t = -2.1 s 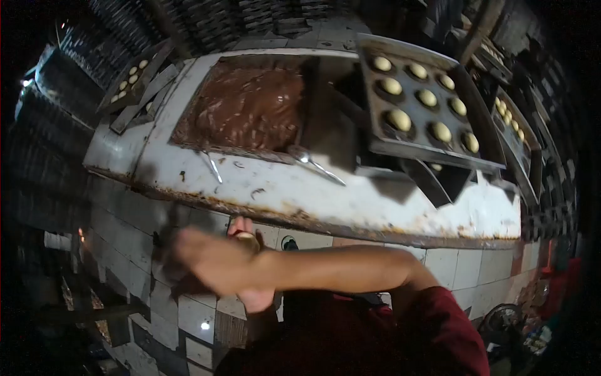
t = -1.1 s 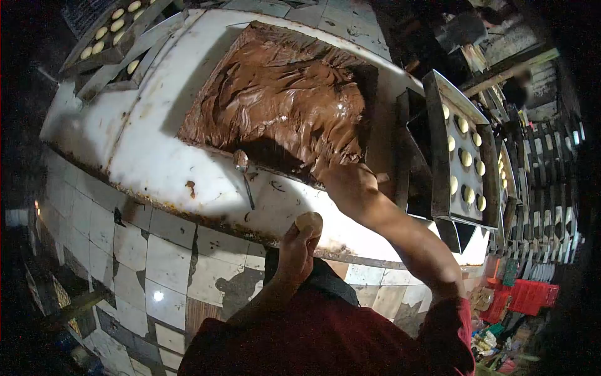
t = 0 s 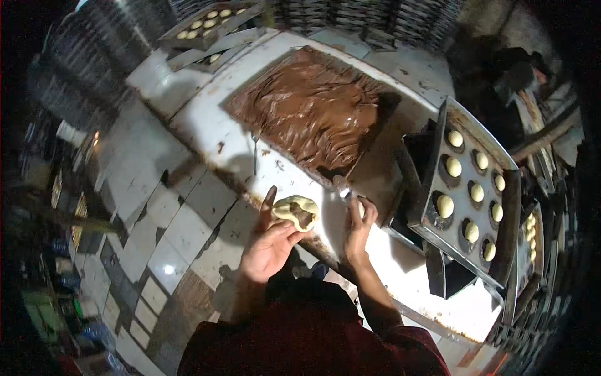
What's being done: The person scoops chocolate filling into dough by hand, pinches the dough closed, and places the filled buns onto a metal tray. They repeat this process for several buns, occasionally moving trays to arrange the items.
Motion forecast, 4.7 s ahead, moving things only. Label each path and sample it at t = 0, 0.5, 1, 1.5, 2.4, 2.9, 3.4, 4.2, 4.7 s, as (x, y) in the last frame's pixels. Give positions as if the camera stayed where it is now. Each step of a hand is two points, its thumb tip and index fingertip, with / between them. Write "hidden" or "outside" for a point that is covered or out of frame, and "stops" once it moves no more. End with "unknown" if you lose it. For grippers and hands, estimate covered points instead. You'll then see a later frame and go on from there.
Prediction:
metal spoon: (345, 191) (351, 206) stops
pale dough ball: (296, 211) (290, 262) (333, 316) (374, 345) (418, 329) (432, 325) (443, 353) (466, 328) (475, 329)
left hand: (288, 226)/(281, 190) (288, 279)/(294, 267) (319, 347)/(332, 333) (379, 373)/(386, 364) (435, 341)/(441, 337) (452, 331)/(456, 327) (459, 365)/(463, 362) (483, 337)/(485, 334) (493, 341)/(497, 335)
right hand: (350, 210)/(351, 199) (301, 305)/(307, 295) (327, 355)/(335, 338) outside (430, 355)/(437, 351) (444, 346)/(449, 345) outside/(460, 373) (477, 343)/(480, 339) (486, 349)/(488, 347)

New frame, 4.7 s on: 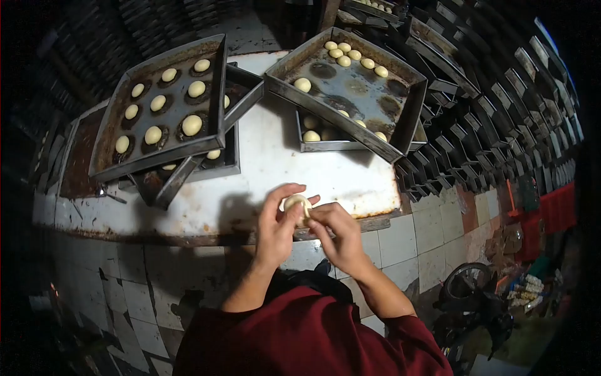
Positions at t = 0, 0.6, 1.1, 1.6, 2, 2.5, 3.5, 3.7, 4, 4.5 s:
metal spoon: (112, 196) (112, 196) (112, 196) (112, 196) (112, 196) (104, 192) (92, 184) (101, 172) (90, 193) (104, 191)
pale dough ball: (297, 207) (351, 196) (354, 129) (353, 82) stops
pale dough ball: (343, 115) (343, 115) (343, 115) (325, 160) (309, 199) (236, 266) (109, 213) (109, 210) (96, 195) (93, 211)
left hand: (299, 205)/(302, 191) (358, 185)/(367, 180) (359, 190)/(363, 164) (325, 168)/(330, 149) (297, 180)/(310, 179) (214, 273)/(224, 259) (82, 220)/(84, 214) (87, 210)/(93, 207) (75, 201)/(76, 196) (74, 217)/(74, 207)
right hand: (311, 225)/(311, 219) (376, 208)/(385, 184) (385, 36)/(385, 34) (339, 105)/(340, 98) (310, 228)/(311, 221) (262, 233)/(259, 233) (82, 189)/(85, 181) (82, 193)/(84, 185) (80, 197)/(78, 192) (91, 199)/(90, 193)

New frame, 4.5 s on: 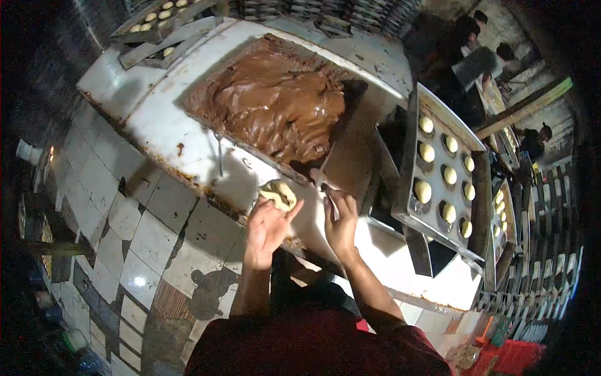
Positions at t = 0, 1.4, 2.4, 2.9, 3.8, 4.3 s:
metal spoon: (324, 188) (334, 205) stops
pale dough ball: (279, 196) (430, 284) (445, 302) (441, 291) (451, 279) (460, 290)
left hand: (272, 205)/(274, 182) (456, 287)/(458, 283) (480, 317)/(481, 312) (478, 307)/(480, 305) (486, 287)/(488, 285) (497, 304)/(494, 303)
right hand: (328, 202)/(328, 191) (454, 302)/(460, 299) (478, 327)/(482, 324) (479, 319)/(483, 317) (484, 296)/(490, 293) (496, 307)/(501, 301)

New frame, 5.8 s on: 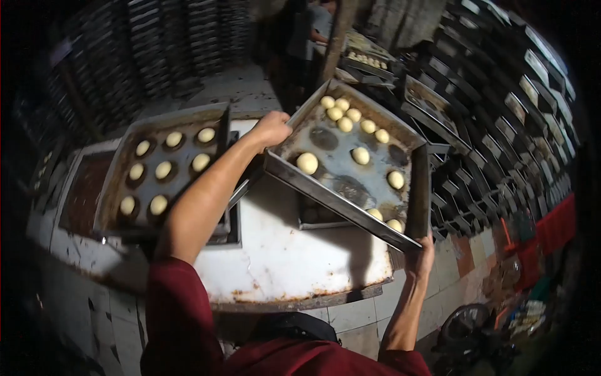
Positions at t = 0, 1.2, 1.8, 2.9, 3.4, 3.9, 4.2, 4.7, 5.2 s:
metal spoon: (114, 247) (114, 247) (114, 247) (113, 237) (103, 241) (93, 246) (104, 240) (110, 249) (110, 249)
metal baking tray: (349, 164) (159, 182) (163, 171) stops
pale dough ball: (374, 215) (374, 215) (271, 144) (122, 287) (110, 264) (86, 245) (83, 258) (98, 300) (117, 320)
left hand: (285, 133)/(290, 128) (103, 254)/(94, 230) (123, 258)/(125, 263) (96, 288)/(93, 278) (74, 258)/(79, 253) (58, 240)/(62, 234) (58, 258)/(60, 245) (79, 298)/(78, 288) (95, 324)/(94, 315)
right hand: (419, 238)/(423, 214) (251, 116)/(250, 111) (170, 160)/(184, 142) (113, 249)/(115, 239) (83, 229)/(86, 226) (87, 255)/(79, 241) (98, 250)/(92, 240) (82, 305)/(79, 297) (98, 331)/(98, 325)

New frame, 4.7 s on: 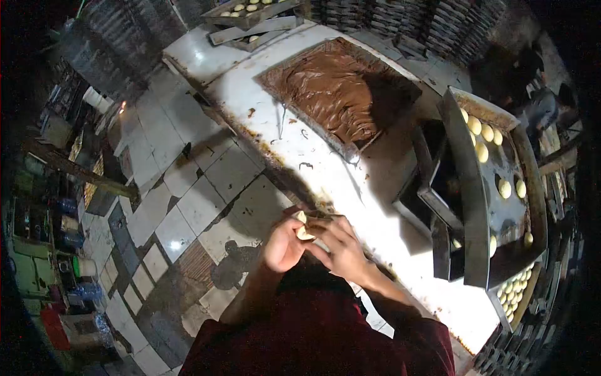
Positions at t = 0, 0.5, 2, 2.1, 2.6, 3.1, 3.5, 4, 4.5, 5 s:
metal spoon: (355, 164) (355, 164) (355, 164) (355, 164) (355, 164) (355, 164) (355, 164) (355, 164) (355, 164) (340, 154)
pale dough ball: (303, 226) (327, 282) (466, 314) (474, 311) (512, 239) (514, 234) stops
pale dough ball: (528, 239) (528, 239) (528, 239) (528, 239) (528, 239) (528, 239) (528, 239) (504, 277) (332, 263) (295, 178)
left hand: (300, 224)/(312, 213) (321, 287)/(331, 274) (470, 312)/(476, 311) (472, 308)/(473, 310) (422, 363)/(434, 363) outside (417, 359)/(405, 367) (429, 269)/(444, 273) (321, 252)/(340, 252) (302, 190)/(305, 180)
right hand: (309, 244)/(314, 231) (324, 300)/(335, 295) (468, 328)/(480, 324) (473, 318)/(486, 309) (517, 233)/(521, 232) (544, 280)/(547, 265) (545, 230)/(546, 232) (489, 288)/(497, 279) (374, 234)/(369, 231) (333, 163)/(336, 144)

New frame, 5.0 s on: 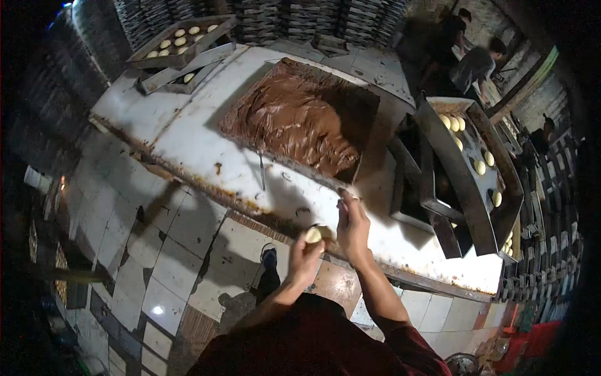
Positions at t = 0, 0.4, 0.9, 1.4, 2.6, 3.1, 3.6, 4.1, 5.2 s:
metal spoon: (347, 195) (301, 160) (339, 185) (360, 206) stops
pale dough ball: (314, 235) (281, 189) (301, 157) (346, 236) (452, 316) (490, 303) (497, 285) (551, 217) hidden
left hand: (326, 244)/(321, 232) (279, 189)/(285, 187) (276, 155)/(293, 151) (342, 237)/(339, 216) (450, 321)/(455, 311) (489, 303)/(493, 296) (499, 285)/(501, 277) (496, 271)/(492, 270) (446, 264)/(447, 260)
right hand: (344, 206)/(343, 187) (314, 159)/(311, 156) (349, 198)/(348, 185) (348, 213)/(339, 223) (452, 318)/(456, 313) (490, 303)/(489, 302) (497, 280)/(500, 278) (550, 218)/(554, 210) (455, 138)/(456, 135)

